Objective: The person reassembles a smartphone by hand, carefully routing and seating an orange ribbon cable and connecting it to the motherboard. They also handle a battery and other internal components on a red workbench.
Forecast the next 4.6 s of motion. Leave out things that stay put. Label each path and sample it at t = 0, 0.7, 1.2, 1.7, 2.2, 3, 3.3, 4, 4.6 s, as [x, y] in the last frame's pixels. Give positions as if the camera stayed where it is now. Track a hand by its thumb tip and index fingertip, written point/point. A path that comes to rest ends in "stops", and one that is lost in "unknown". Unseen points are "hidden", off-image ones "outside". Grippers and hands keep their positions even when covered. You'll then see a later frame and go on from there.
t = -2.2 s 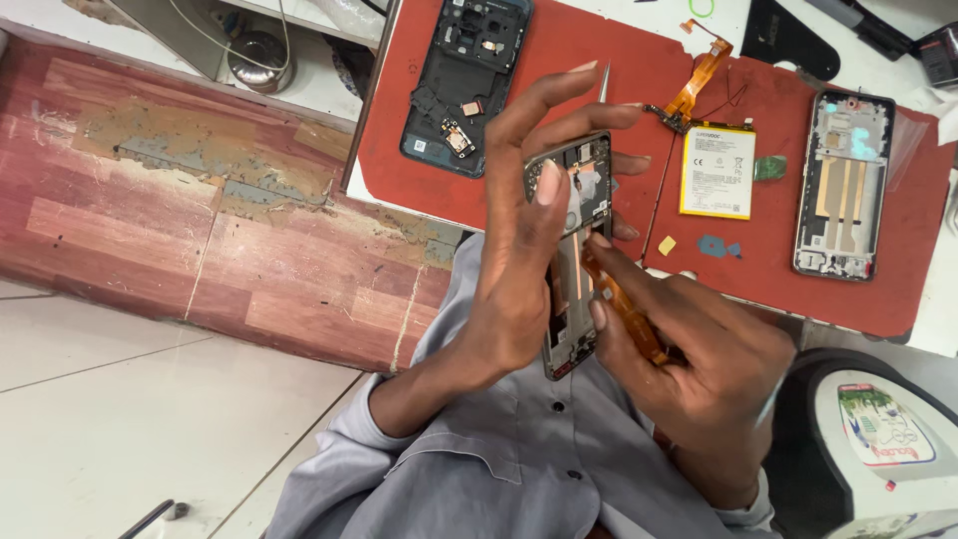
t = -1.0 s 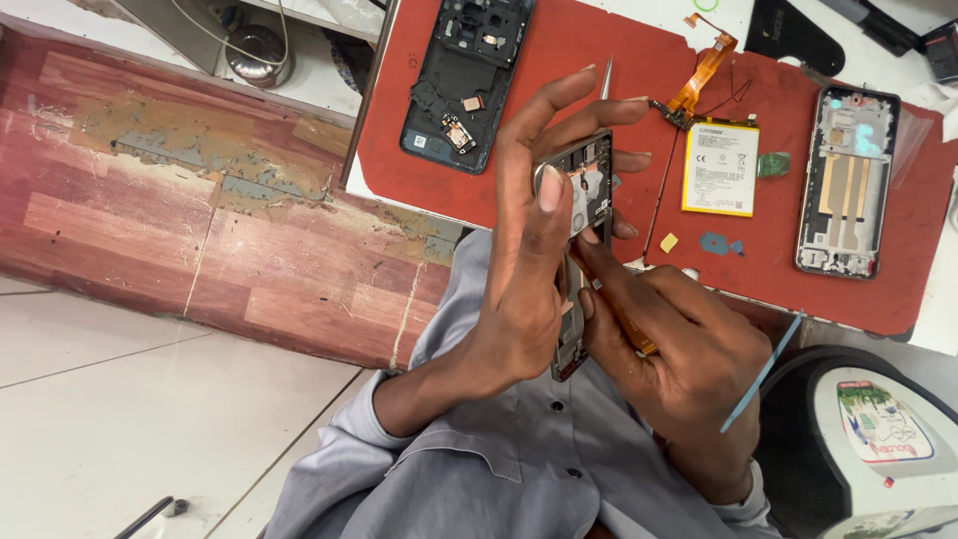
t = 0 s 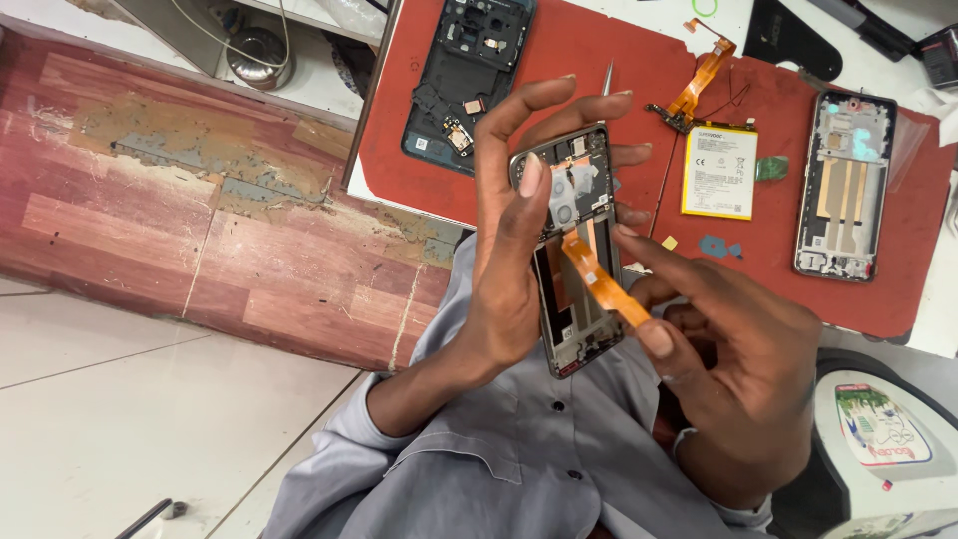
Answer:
open smartphone chassis with motherboard: [572, 250] [589, 252] [623, 225] [628, 234] [621, 233] [631, 239] [641, 282] [634, 309] [633, 319]
orange ribbon cable with charging port: [602, 281] [603, 258] [619, 235] [618, 279] [618, 273] [639, 274] [685, 277] [675, 364] [650, 364]
thin blue plastic film strip: hidden hidden hidden hidden hidden [771, 403] [789, 399] [826, 392] [824, 399]
left hand: [528, 168]/[554, 97] [575, 194]/[575, 104] [632, 257]/[572, 76] [621, 228]/[579, 98] [619, 224]/[573, 108] [617, 236]/[591, 120] [631, 264]/[628, 155] [631, 302]/[654, 203] [631, 299]/[660, 212]
right hand: [642, 314]/[642, 235] [660, 311]/[630, 220] [644, 347]/[689, 215] [643, 364]/[691, 218] [673, 344]/[687, 238] [657, 270]/[663, 267] [686, 258]/[690, 266] [653, 337]/[675, 323] [629, 355]/[648, 338]

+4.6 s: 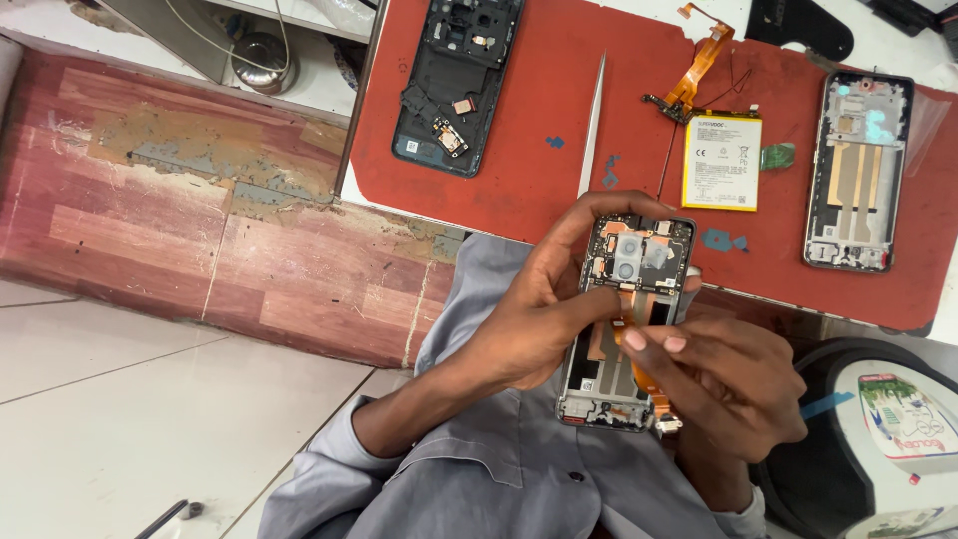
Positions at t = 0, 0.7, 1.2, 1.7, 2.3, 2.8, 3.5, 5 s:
open smartphone chassis with motherboard: [624, 322] [625, 299] [620, 282] [613, 263] [610, 247] [587, 202] [582, 194] [560, 199]
orange ribbon cable with charging port: [642, 368] [617, 335] [609, 319] [600, 300] [610, 279] [595, 238] [592, 234] [573, 228]
thin blue plastic film strip: [825, 404] [819, 399] hidden hidden hidden hidden [832, 361] [759, 372]
left hand: [622, 301]/[649, 210] [609, 281]/[627, 184] [625, 262]/[617, 136] [617, 283]/[605, 123] [628, 315]/[610, 140] [626, 279]/[576, 96] [637, 279]/[568, 100] [627, 248]/[508, 116]
right hand: [623, 359]/[640, 341] [612, 351]/[619, 346] [600, 361]/[605, 333] [649, 319]/[630, 307] [691, 307]/[676, 266] [688, 317]/[724, 258] [662, 296]/[702, 267] [646, 264]/[680, 202]

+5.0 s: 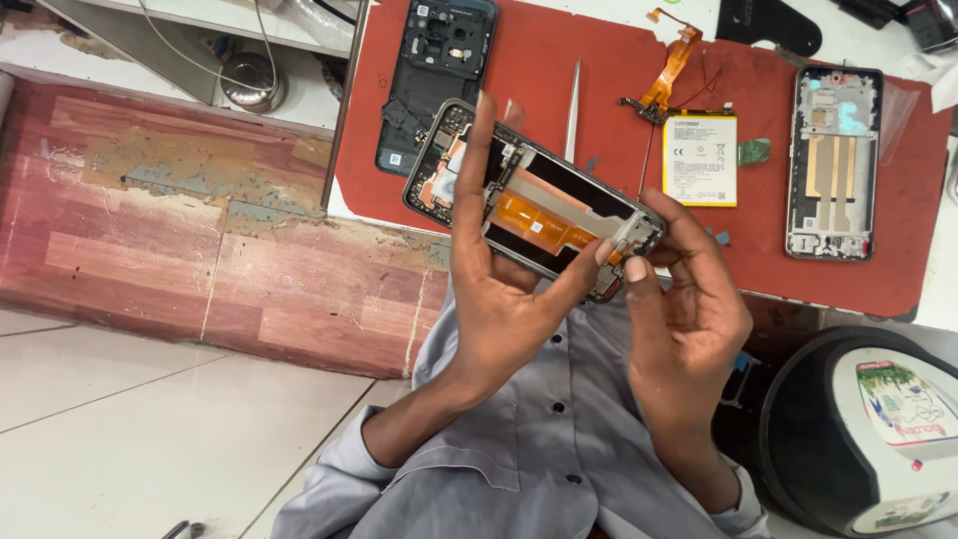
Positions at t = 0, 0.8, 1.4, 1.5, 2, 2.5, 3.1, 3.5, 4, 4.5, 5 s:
open smartphone chassis with motherboard: [536, 201] [528, 204] [540, 195] [520, 202] [503, 213] [514, 192] stops
orange ribbon cable with charging port: [548, 229] [540, 230] [557, 231] [532, 237] [496, 242] [514, 231] [516, 235] [518, 232] [518, 236] stops
orange ribbon cable with small circuit board and antenna wire: [669, 72] [669, 72] [669, 72] [669, 72] [681, 79] [676, 233] [598, 288] [616, 297] [607, 295] [598, 303] [595, 303]
thin blue plastic film strip: [741, 364] hidden hidden hidden [811, 178] [865, 279] [774, 285] hidden hidden hidden hidden
left hand: [603, 247]/[477, 121] [599, 243]/[480, 126] [548, 213]/[413, 128] [527, 207]/[379, 120] [475, 202]/[454, 112] [505, 190]/[457, 81] [518, 186]/[451, 76] [519, 187]/[456, 79] [519, 190]/[461, 82] [530, 199]/[432, 77] [534, 206]/[441, 78]
right hand: [625, 261]/[656, 198] [637, 266]/[656, 185] [627, 278]/[640, 221] [636, 279]/[619, 237] [658, 122]/[699, 96] [678, 236]/[674, 211] [600, 293]/[595, 256] [596, 285]/[583, 264] [594, 290]/[578, 258] [581, 296]/[567, 264] [575, 275]/[570, 253]

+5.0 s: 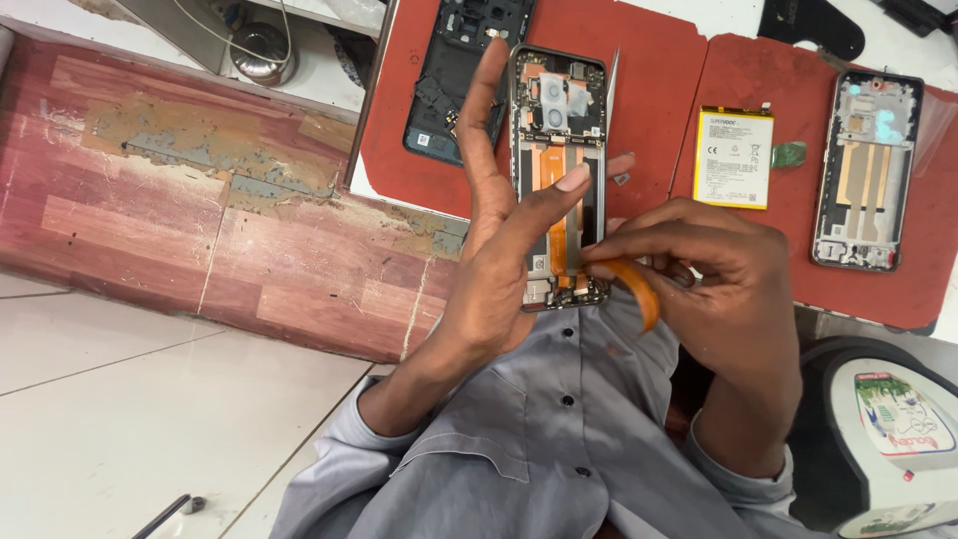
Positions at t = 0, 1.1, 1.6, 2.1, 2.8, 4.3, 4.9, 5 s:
orange ribbon cable with charging port: [557, 225] [559, 224] [558, 193] [556, 176] [550, 193] [583, 206] stops
orange ribbon cable with small circuit board and antenna wire: [641, 287] [629, 308] [619, 316] [602, 308] [624, 298] [686, 262] [698, 259] [700, 258]
left hand: [578, 188]/[488, 53] [578, 184]/[503, 54] [591, 188]/[506, 64] [585, 167]/[503, 61] [586, 177]/[480, 66] [613, 277]/[595, 144] [614, 275]/[619, 147] [615, 272]/[622, 150]
right hand: [604, 265]/[602, 241] [599, 290]/[604, 259] [610, 292]/[591, 269] [598, 297]/[590, 267] [623, 287]/[618, 218] [677, 265]/[684, 216] [678, 261]/[680, 213] [672, 252]/[673, 218]

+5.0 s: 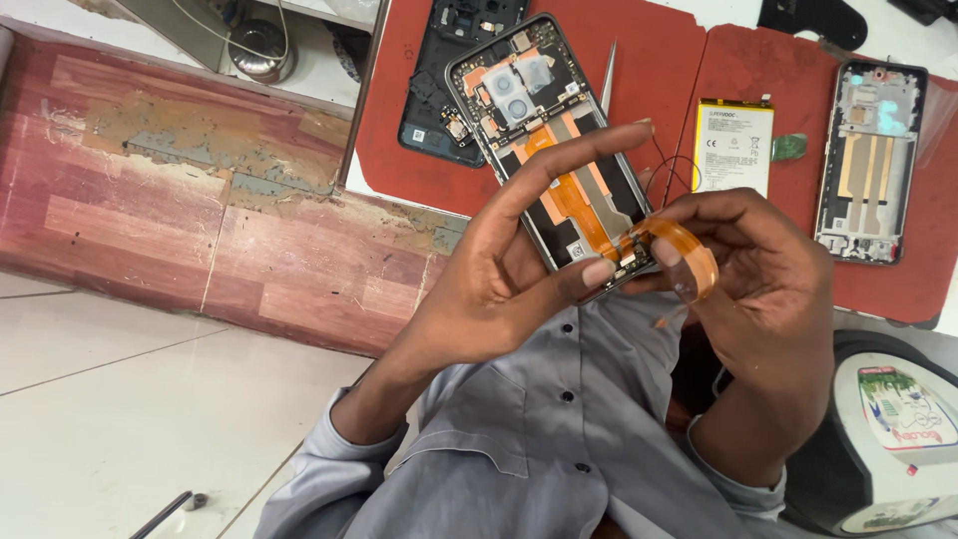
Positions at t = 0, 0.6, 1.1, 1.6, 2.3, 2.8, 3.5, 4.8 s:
orange ribbon cable with charging port: [573, 201] [573, 202] [577, 205] [582, 209] [585, 223] [576, 207] [573, 233] [544, 207]
orange ribbon cable with small circuit board and antenna wire: [692, 256] [686, 267] [674, 278] [688, 274] [687, 272] [659, 277] [635, 339] [584, 300]
left hand: [605, 271]/[611, 146] [603, 277]/[621, 150] [604, 281]/[615, 170] [605, 288]/[583, 115] [596, 294]/[597, 148] [620, 280]/[606, 128] [594, 312]/[602, 199] [610, 272]/[588, 131]
right hand: [666, 249]/[668, 214] [662, 265]/[665, 219] [671, 274]/[670, 228] [667, 274]/[673, 236] [670, 272]/[671, 216] [677, 258]/[699, 205] [788, 256]/[780, 244] [762, 231]/[755, 228]

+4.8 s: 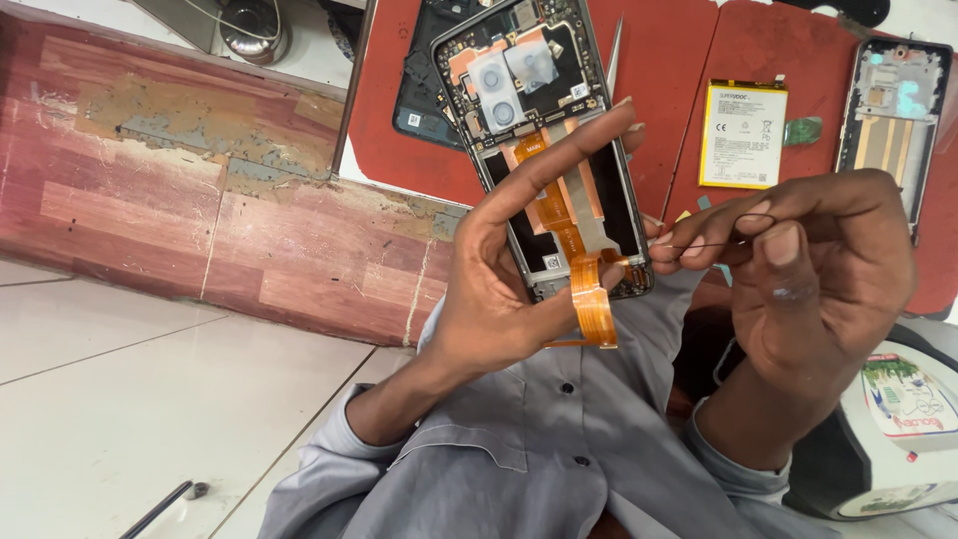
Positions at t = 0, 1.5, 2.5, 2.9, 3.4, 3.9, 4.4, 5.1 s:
open smartphone chassis with motherboard: [548, 156] [546, 143] [543, 154] [541, 150] [544, 158] [545, 161] [576, 193] [601, 204]
orange ribbon cable with charging port: [552, 205] [558, 190] [549, 190] [547, 185] [549, 189] [544, 192] [563, 218] [580, 231]
orange ribbon cable with small circuit board and antenna wire: [593, 302] [631, 227] [604, 240] [622, 250] [591, 218] [592, 206] [584, 238] [609, 233]
thin blue plastic film strip: hidden hidden hidden hidden hidden hidden [708, 256] [702, 234]
left hand: [621, 275]/[601, 125] [586, 254]/[585, 111] [565, 244]/[487, 78] [578, 235]/[487, 84] [592, 221]/[500, 97] [582, 207]/[474, 104] [591, 223]/[494, 118] [606, 250]/[531, 117]
right hand: [784, 233]/[775, 229] [623, 261]/[640, 212] [633, 261]/[614, 224] [638, 262]/[624, 226] [654, 266]/[622, 241] [641, 270]/[616, 247] [637, 244]/[668, 195] [647, 192]/[650, 185]

